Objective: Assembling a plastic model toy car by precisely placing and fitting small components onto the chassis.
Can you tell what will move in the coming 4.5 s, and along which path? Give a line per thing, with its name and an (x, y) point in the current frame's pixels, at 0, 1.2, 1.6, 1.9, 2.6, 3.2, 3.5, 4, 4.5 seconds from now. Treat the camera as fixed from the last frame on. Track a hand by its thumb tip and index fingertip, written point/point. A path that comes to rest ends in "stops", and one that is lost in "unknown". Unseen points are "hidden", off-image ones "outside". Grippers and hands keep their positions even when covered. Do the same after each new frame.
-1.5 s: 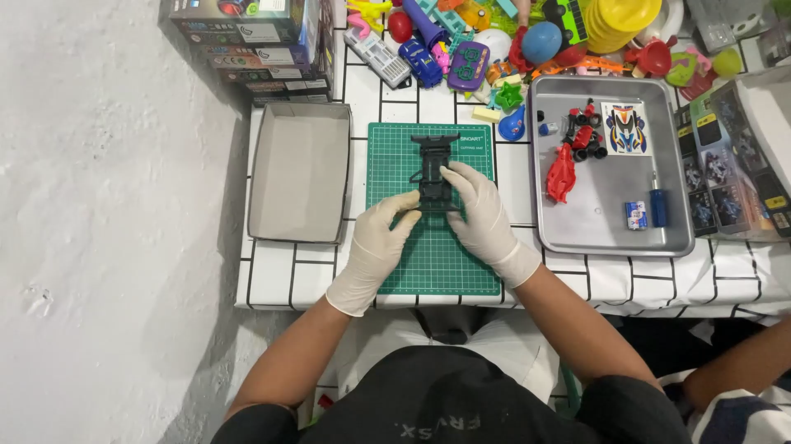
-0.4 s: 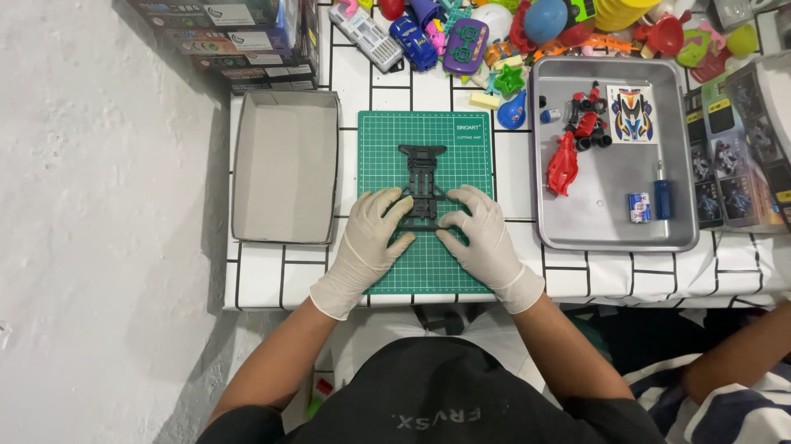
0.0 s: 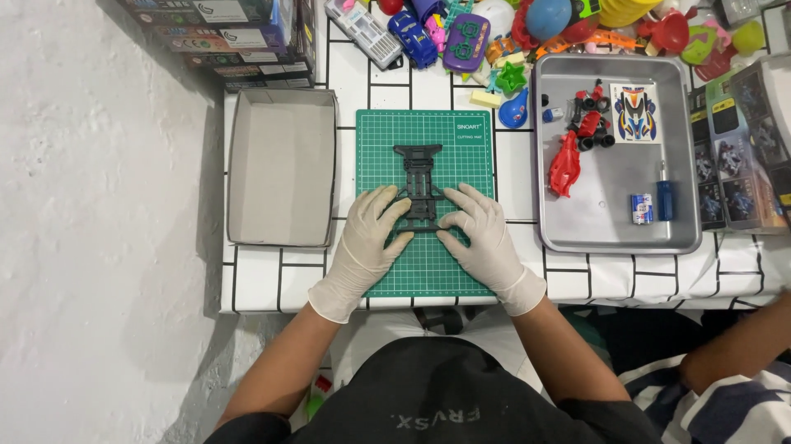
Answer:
red car body shell: (564, 165) (564, 165) (564, 165) (564, 165) (564, 165) (565, 165) (567, 164) (595, 176) (591, 178)
right hand: (437, 232)/(444, 226) (438, 235)/(445, 229) (438, 234)/(446, 228) (438, 235)/(445, 229) (435, 236)/(444, 224) (553, 200)/(560, 163) (552, 196)/(552, 164) (590, 195)/(604, 174) (580, 207)/(612, 185)

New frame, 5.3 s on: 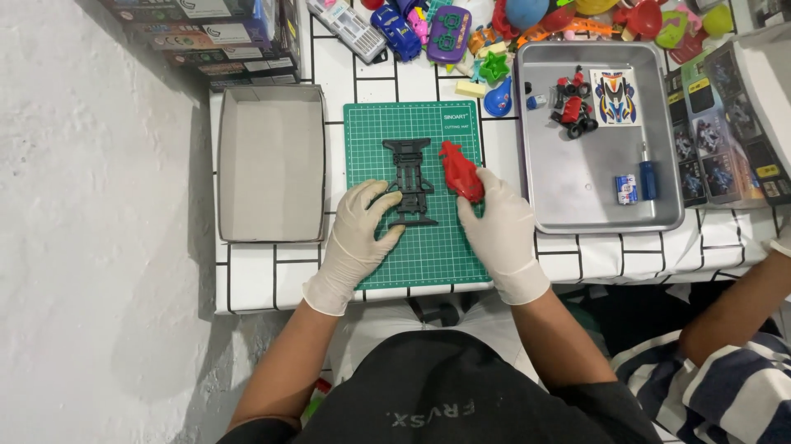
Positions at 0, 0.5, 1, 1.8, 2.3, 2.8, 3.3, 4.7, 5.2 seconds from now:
red car body shell: (461, 173) (447, 177) (447, 175) (451, 185) (450, 180) (443, 170) stops
small red spoiler piece: (571, 111) (571, 111) (571, 111) (571, 111) (571, 111) (571, 111) (571, 111) (572, 109) (468, 158)
right hand: (459, 201)/(476, 172) (459, 217)/(461, 170) (450, 210)/(453, 172) (451, 219)/(458, 171) (452, 216)/(454, 168) (447, 205)/(447, 159) (446, 204)/(445, 158) (569, 121)/(573, 95) (468, 170)/(464, 147)

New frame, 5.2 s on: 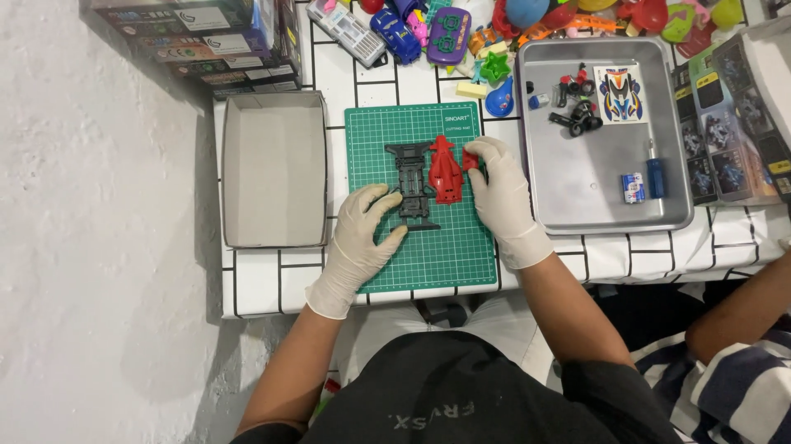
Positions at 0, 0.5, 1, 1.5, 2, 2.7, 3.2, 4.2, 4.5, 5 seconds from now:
small black tire: hidden hidden hidden hidden hidden hidden hidden (464, 120) (468, 103) (452, 109)
small black tire: hidden hidden hidden hidden hidden (579, 111) (591, 107) (483, 132) (486, 108) (485, 117)
left hand: (408, 227)/(400, 198) (407, 225)/(400, 196) (406, 224)/(400, 197) (403, 220)/(399, 196) (402, 220)/(400, 197) (404, 222)/(399, 198) (403, 222)/(399, 199) (473, 123)/(471, 115) (479, 105)/(477, 96) (460, 119)/(466, 103)
right hand: (470, 171)/(465, 148) (473, 172)/(463, 153) (532, 142)/(530, 117) (575, 92)/(575, 79) (601, 101)/(596, 90) (579, 116)/(572, 105) (577, 114)/(572, 100) (480, 142)/(474, 121) (484, 118)/(481, 97) (485, 125)/(474, 107)

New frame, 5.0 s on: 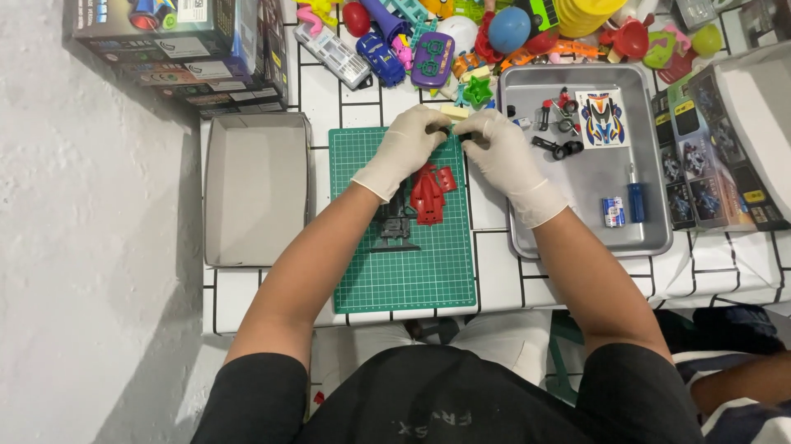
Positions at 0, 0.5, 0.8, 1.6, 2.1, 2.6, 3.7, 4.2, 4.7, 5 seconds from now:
small black tire: (435, 128) (436, 129) (436, 129) (452, 139) stops
small black tire: (467, 137) (458, 148) (453, 149) stops
left hand: (444, 138)/(449, 123) (442, 139)/(450, 126) (444, 139)/(451, 128) (497, 230)/(493, 226) (488, 257)/(485, 262) (489, 258)/(482, 253) (477, 251)/(473, 251) (516, 275)/(511, 264) (472, 271)/(476, 240) (499, 298)/(494, 296)
right hand: (466, 145)/(455, 128) (462, 154)/(455, 144) (456, 153)/(449, 143) (471, 243)/(478, 186) (468, 251)/(460, 210) (465, 248)/(460, 198) (460, 261)/(447, 219) (460, 258)/(442, 244) (487, 266)/(472, 235) (528, 282)/(515, 216)

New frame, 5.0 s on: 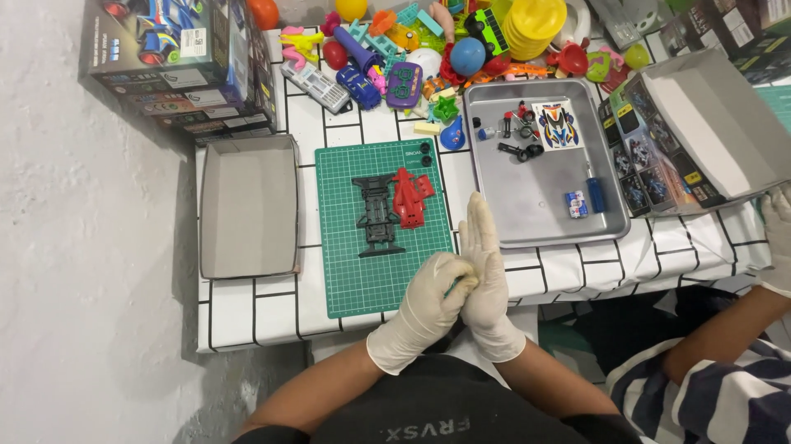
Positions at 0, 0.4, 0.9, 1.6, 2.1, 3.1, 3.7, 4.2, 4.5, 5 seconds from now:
small black tire: (476, 122) (476, 122) (476, 122) (447, 124) (427, 126) (405, 144) (407, 149) stops
small black tire: (538, 149) (538, 149) (538, 149) (550, 151) (521, 135) (411, 154) (419, 152) stops
left hand: (475, 278)/(472, 278) (477, 278)/(476, 268) (470, 168)/(474, 148) (474, 109)/(478, 114) (420, 120)/(428, 121) (401, 145)/(410, 141) (407, 159)/(412, 145) (410, 159)/(416, 146) (409, 159)/(416, 147) (409, 160)/(413, 152)
right hand: (496, 252)/(481, 201) (469, 237)/(473, 191) (544, 158)/(536, 140) (541, 164)/(537, 150) (513, 154)/(511, 134) (419, 168)/(415, 152) (427, 163)/(424, 148) stops

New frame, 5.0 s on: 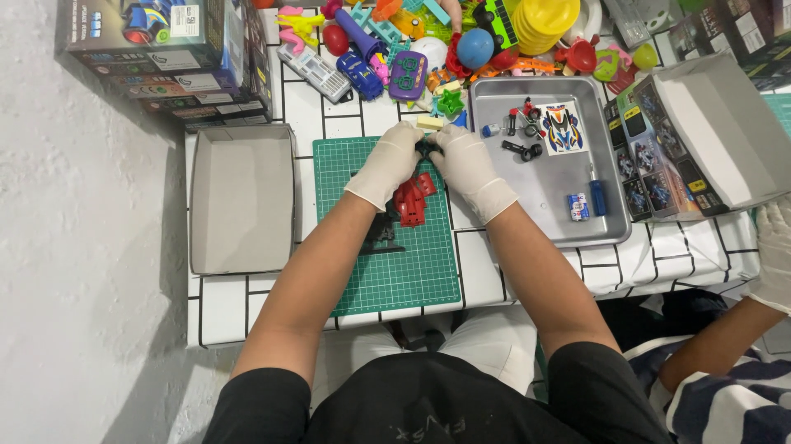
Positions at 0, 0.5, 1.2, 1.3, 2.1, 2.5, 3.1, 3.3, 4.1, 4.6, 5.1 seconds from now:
flat black plastic clip: (512, 147) (512, 147) (512, 147) (512, 147) (512, 147) (512, 145) (513, 142) (514, 132) (394, 140) (390, 147) (354, 151)
left hand: (416, 153)/(420, 146) (413, 147)/(418, 137) (415, 144)/(419, 131) (415, 145)/(419, 131) (458, 138)/(461, 125) (465, 157)/(468, 143) (361, 264)/(363, 251) (353, 276)/(358, 264) (348, 273)/(353, 262) stops
right hand: (434, 154)/(429, 142) (434, 154)/(430, 142) (435, 154)/(430, 143) (434, 154)/(430, 143) (521, 127)/(515, 118) (513, 150)/(510, 146) (506, 130)/(508, 122) (518, 121)/(520, 115) (396, 145)/(390, 142) (401, 147)/(399, 139) (356, 156)/(356, 153)

